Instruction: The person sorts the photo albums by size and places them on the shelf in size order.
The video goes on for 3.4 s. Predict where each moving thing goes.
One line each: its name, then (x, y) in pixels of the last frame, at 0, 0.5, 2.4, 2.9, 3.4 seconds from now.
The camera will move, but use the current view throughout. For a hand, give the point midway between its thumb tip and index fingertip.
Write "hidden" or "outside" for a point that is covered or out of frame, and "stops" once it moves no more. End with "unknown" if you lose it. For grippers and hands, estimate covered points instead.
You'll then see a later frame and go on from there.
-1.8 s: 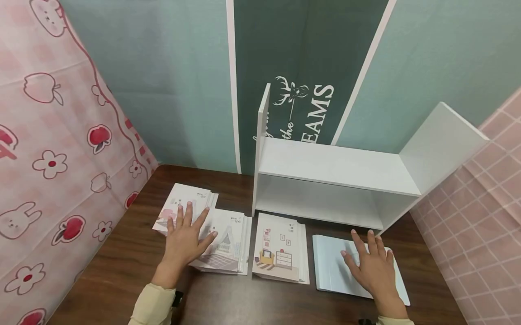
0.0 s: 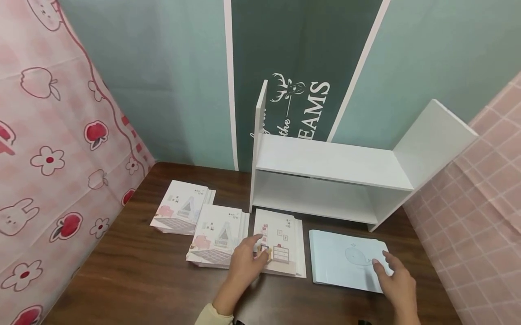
left hand: (269, 245) (290, 252) (326, 269) (326, 268) (324, 264)
right hand: (389, 259) (399, 262) (402, 285) unknown

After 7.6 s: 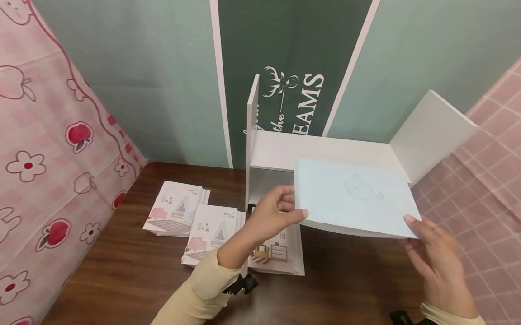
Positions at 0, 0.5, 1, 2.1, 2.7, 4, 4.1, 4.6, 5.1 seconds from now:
stack of large light blue whale albums: (355, 197) (349, 178) (347, 165) (334, 154) (329, 151) stops
left hand: (307, 201) (306, 187) (303, 171) (298, 155) (296, 151) (285, 180) (284, 181) (275, 201) (267, 215)

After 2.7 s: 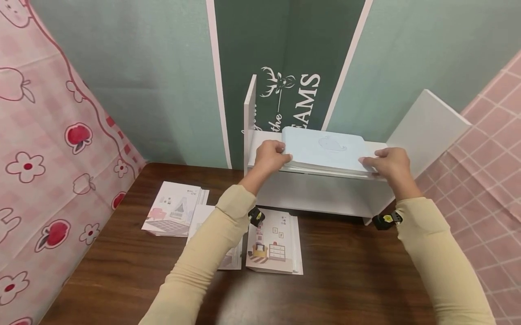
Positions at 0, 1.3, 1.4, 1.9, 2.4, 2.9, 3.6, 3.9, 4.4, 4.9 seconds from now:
left hand: (293, 150) (282, 178) (281, 180) (273, 200) (265, 214) (260, 225) (259, 236) (258, 235) (258, 241) (260, 247)
right hand: (376, 158) (370, 186) (368, 188) (354, 209) (343, 224) (332, 234) (314, 247) (307, 247) (306, 251) (306, 253)

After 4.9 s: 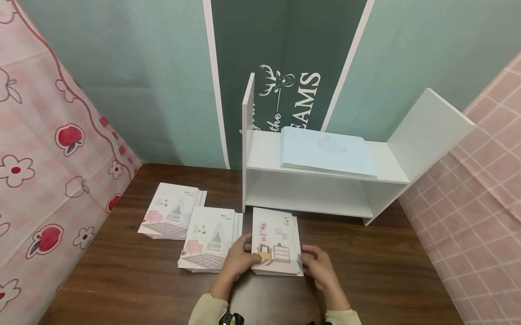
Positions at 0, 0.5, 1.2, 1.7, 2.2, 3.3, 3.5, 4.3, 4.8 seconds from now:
stack of small albums with yellow armchair cover: (276, 241) (277, 244) (277, 240) (276, 232) (274, 223) (273, 201) (272, 197) (269, 192) (269, 192)
left hand: (259, 250) (260, 255) (259, 250) (258, 246) (257, 240) (255, 217) (254, 214) (253, 206) (254, 207)
right hand: (306, 255) (307, 260) (309, 257) (309, 253) (309, 247) (305, 225) (303, 219) (299, 213) (297, 215)

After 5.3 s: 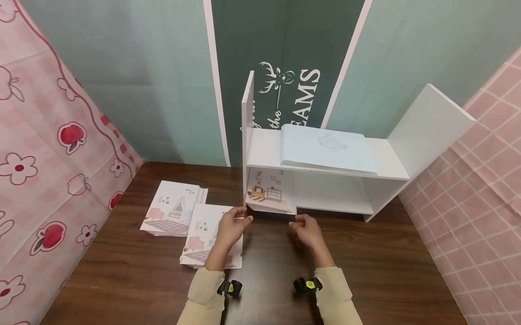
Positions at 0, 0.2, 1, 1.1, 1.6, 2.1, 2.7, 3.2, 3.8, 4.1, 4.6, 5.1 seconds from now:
stack of small albums with tent cover: (209, 235) (209, 235) (209, 235) (209, 235) (209, 235) (209, 235) (214, 236) (214, 238) (213, 237) (215, 239) (214, 238) (224, 231)
left hand: (253, 215) (251, 221) (240, 234) (236, 236) (218, 241) (200, 245) (193, 246) (194, 250) (192, 251) (193, 254) (192, 255) (203, 246)
right hand: (298, 223) (300, 226) (289, 238) (287, 240) (271, 251) (253, 250) (247, 246) (247, 246) (244, 248) (246, 251) (248, 252) (257, 248)

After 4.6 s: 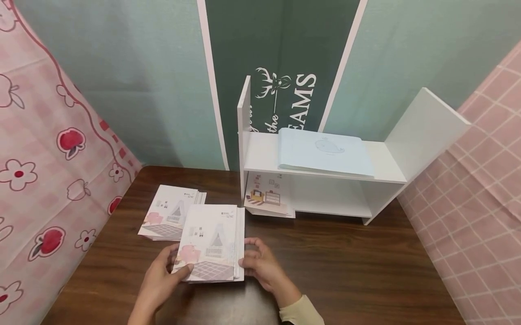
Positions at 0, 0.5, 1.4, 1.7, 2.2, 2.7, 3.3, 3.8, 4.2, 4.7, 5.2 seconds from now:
stack of small albums with tent cover: (211, 242) (220, 235) (257, 228) (268, 226) (284, 223) (301, 214) (308, 205) (310, 200) stops
left hand: (190, 259) (200, 250) (238, 248) (249, 245) (267, 241) (284, 234) (293, 221) (297, 214) (296, 210) (295, 210) (292, 221)
right hand: (245, 256) (254, 251) (290, 249) (301, 250) (318, 249) (333, 241) (340, 229) (341, 224) (339, 219) (336, 222) (329, 232)

